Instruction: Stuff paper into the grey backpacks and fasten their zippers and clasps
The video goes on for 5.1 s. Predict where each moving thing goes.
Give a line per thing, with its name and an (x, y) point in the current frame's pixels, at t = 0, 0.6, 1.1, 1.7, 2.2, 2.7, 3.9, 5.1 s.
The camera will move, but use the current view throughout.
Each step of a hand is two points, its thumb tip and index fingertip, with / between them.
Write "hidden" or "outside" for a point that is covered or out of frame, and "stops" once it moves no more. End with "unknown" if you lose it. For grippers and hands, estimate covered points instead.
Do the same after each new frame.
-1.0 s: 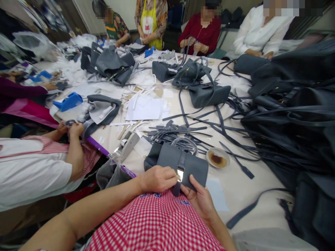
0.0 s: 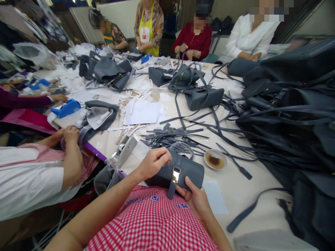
small grey backpack with gold clasp: (175, 173) (172, 171) (173, 175) (173, 177) (177, 179) (185, 167) (172, 175) (160, 174)
thin grey strap with tag end: (236, 162) (236, 162) (236, 162) (236, 162) (236, 162) (239, 163) hidden (180, 187)
left hand: (170, 155)/(169, 163) (143, 164)/(149, 156) (183, 146)/(181, 149) (185, 160)/(180, 164) (186, 164)/(185, 170) (189, 158)/(186, 165) (183, 154)/(183, 158) (181, 170)/(181, 174)
right hand: (185, 176)/(184, 169) (184, 179)/(184, 173) (186, 185)/(183, 183) (183, 188)/(182, 188) (233, 171)/(231, 172) (243, 162)/(242, 160) unknown

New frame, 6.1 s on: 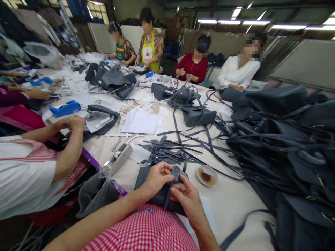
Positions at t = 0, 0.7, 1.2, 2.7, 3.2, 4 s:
thin grey strap with tag end: (171, 188) (176, 180) (178, 181) (176, 181) (177, 179) (181, 180)
left hand: (173, 178)/(173, 170) (172, 191)/(170, 186) (175, 189)/(174, 187) (175, 192)/(179, 186) (175, 195)/(175, 179) (178, 194)/(177, 188)
right hand: (171, 187)/(176, 173) (177, 181)/(181, 174) (181, 184)/(179, 176) (181, 189)/(182, 179) (181, 187)/(187, 178) (180, 188)/(185, 179)

